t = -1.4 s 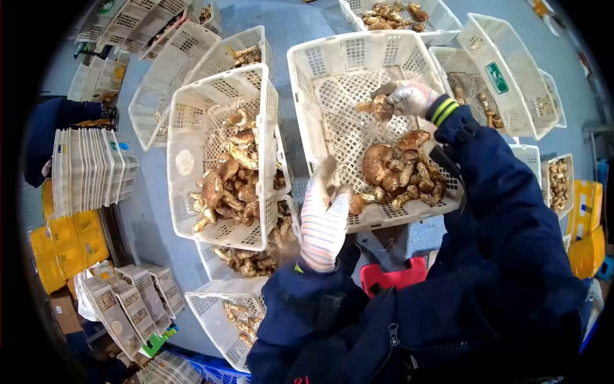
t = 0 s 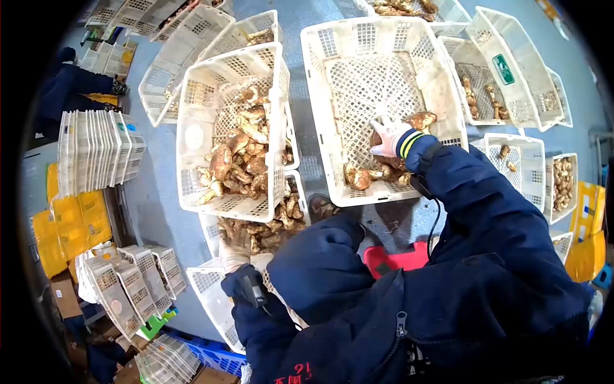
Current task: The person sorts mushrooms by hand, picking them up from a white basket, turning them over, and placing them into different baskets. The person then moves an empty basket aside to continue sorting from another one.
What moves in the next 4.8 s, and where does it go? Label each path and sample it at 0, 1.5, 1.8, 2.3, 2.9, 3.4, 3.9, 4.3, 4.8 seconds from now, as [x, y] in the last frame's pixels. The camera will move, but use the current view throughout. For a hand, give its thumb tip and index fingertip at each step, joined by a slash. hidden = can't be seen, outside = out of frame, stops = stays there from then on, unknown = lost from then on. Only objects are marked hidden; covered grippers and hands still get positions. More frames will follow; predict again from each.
large long-stemmed mushroom with a flat cap: [419, 123] [419, 127] [419, 128] [427, 92] [409, 156] [358, 137] [393, 93] [225, 80] [210, 105]
left hand: [216, 229]/[226, 225] [361, 148]/[366, 140] [362, 148]/[368, 140] [362, 148]/[362, 135] [394, 166]/[408, 148] [368, 158]/[357, 140] [396, 166]/[393, 153] [229, 128]/[252, 128] [206, 123]/[209, 125]
right hand: [374, 151]/[375, 122] [420, 131]/[418, 110] [422, 136]/[419, 108] [437, 92]/[421, 62] [414, 104]/[385, 94] [420, 131]/[397, 126] [393, 120]/[378, 106] [361, 91]/[342, 70] [431, 98]/[420, 93]

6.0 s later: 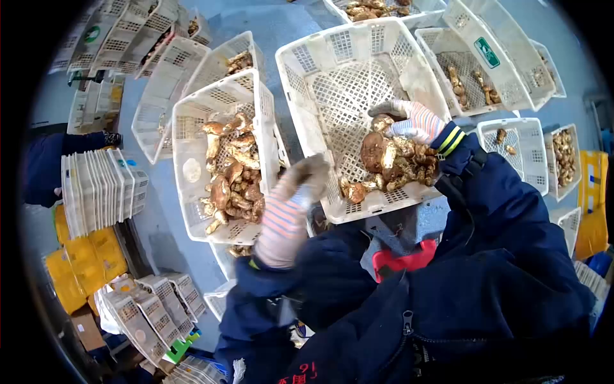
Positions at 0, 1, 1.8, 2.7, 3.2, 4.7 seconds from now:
round-capped mushroom with a pale stem: [386, 137] [310, 177] [253, 319] hidden hidden hidden
slender mushroom with a small cap: hidden hidden hidden [383, 255] [371, 268] hidden
left hand: [317, 177]/[322, 163] [323, 212]/[323, 197] [258, 325]/[262, 319] [342, 340]/[328, 303] [363, 287]/[379, 256] [310, 169]/[324, 171]
right hand: [388, 135]/[373, 114] [425, 161]/[426, 154] [421, 143]/[411, 138] [407, 227]/[381, 228] [438, 181]/[417, 165] [414, 133]/[407, 118]

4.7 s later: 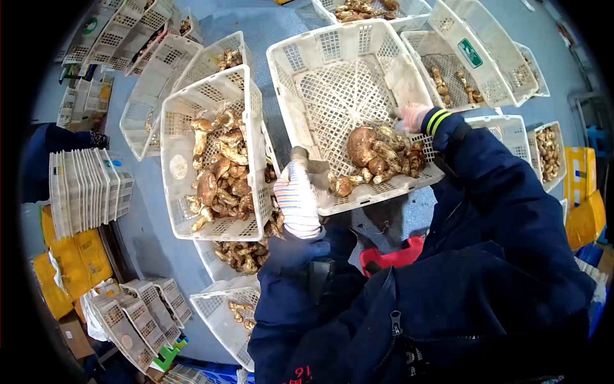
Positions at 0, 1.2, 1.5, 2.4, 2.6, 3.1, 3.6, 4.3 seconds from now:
medium mushroom with a smooth round brown cap: hidden [319, 136] [323, 140] [192, 244] [215, 269] hidden hidden hidden
huge mushroom with a broad brown cap: [364, 146] [364, 146] [364, 146] [364, 146] [364, 146] [362, 146] [362, 150] [358, 103]
left hand: [300, 153]/[314, 157] [329, 155]/[333, 143] [327, 169]/[327, 154] [200, 259]/[201, 252] [218, 278]/[219, 277] [201, 247]/[198, 229] [305, 157]/[308, 148] [330, 156]/[324, 143]
right hand: [399, 126]/[392, 112] [375, 164]/[364, 151] [375, 153]/[373, 129] [355, 150]/[345, 126] [348, 159]/[337, 136] [368, 140]/[355, 120] [356, 149]/[358, 130] [367, 76]/[360, 74]

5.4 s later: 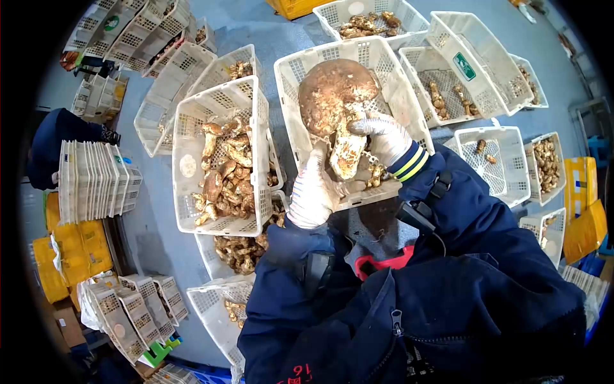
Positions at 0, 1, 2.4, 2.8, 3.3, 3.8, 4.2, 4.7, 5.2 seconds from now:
huge mushroom with a broad brown cap: [339, 108] [327, 100] [336, 97] [364, 107] [365, 100] [360, 106] [351, 110] [324, 118] [346, 111]
left hand: [317, 138]/[343, 135] [346, 152]/[333, 133] [327, 157]/[310, 133] [359, 158]/[329, 125] [352, 157]/[355, 153] [360, 161]/[359, 156] [354, 158]/[354, 156] [330, 154]/[332, 159] [369, 172]/[364, 166]
right hand: [354, 126]/[342, 114] [343, 138]/[328, 140] [346, 129]/[337, 117] [372, 114]/[357, 104] [375, 118]/[355, 102] [368, 127]/[357, 113] [356, 130]/[344, 121] [364, 144]/[349, 140] [374, 150]/[361, 151]

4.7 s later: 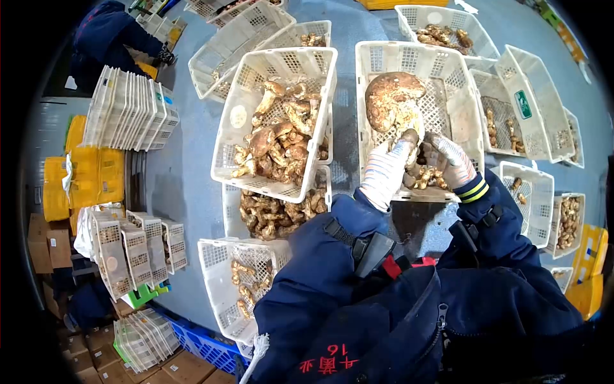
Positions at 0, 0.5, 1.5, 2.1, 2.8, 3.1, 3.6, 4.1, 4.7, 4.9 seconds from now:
huge mushroom with a broad brown cap: [396, 108] [443, 112] [468, 175] [464, 170] [459, 196] [461, 197] [442, 207] [545, 293] [542, 316] [548, 309]
left hand: [409, 140]/[404, 147] [443, 167]/[436, 161] [461, 220]/[451, 222] [454, 215]/[446, 210] [462, 222]/[448, 223] [447, 246]/[446, 233] [433, 264]/[437, 252] [454, 221]/[451, 224] [453, 201]/[443, 207] [445, 203]/[434, 206]
right hand: [439, 142]/[424, 135] [454, 149]/[442, 146] [459, 201]/[453, 196] [457, 201]/[452, 191] [468, 205]/[456, 198] [461, 233]/[445, 217] [443, 241]/[431, 238] [537, 301]/[536, 294] [533, 324]/[534, 319] [543, 313]/[540, 318]

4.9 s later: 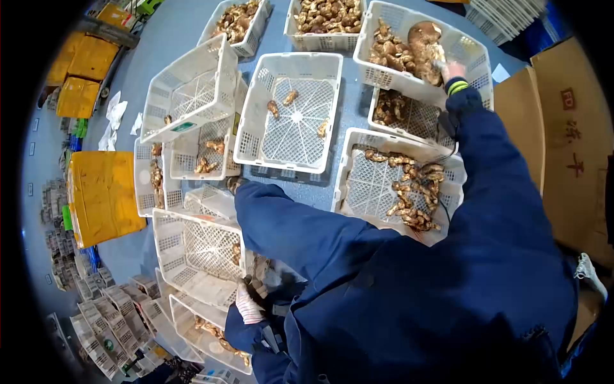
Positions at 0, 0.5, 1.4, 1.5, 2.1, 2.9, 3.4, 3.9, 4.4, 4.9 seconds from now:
huge mushroom with a broad brown cap: [428, 51] [426, 68] hidden hidden hidden hidden hidden hidden hidden hidden
small pale-stemmed mushroom: hidden hidden hidden hidden [227, 288] [217, 311] [161, 325] hidden hidden hidden
brown-capped mushroom with a mottled stem: hidden hidden hidden hidden hidden hidden hidden [197, 311] [209, 316] [211, 317]
left hand: [238, 282]/[249, 277] [241, 282]/[257, 278] [221, 297]/[229, 289] [220, 301]/[225, 292] [226, 311]/[225, 303] [225, 311]/[224, 308] [182, 328]/[183, 321] [202, 326]/[214, 308] [210, 320]/[213, 312] [207, 323]/[216, 311]
right hand: [432, 63]/[442, 64] [449, 64]/[460, 63] [197, 247]/[194, 240] [205, 252]/[201, 244] [227, 279]/[214, 287] [251, 263]/[250, 259] [249, 263]/[245, 258] [187, 307]/[189, 301] [221, 265]/[222, 255] [259, 274]/[260, 267]

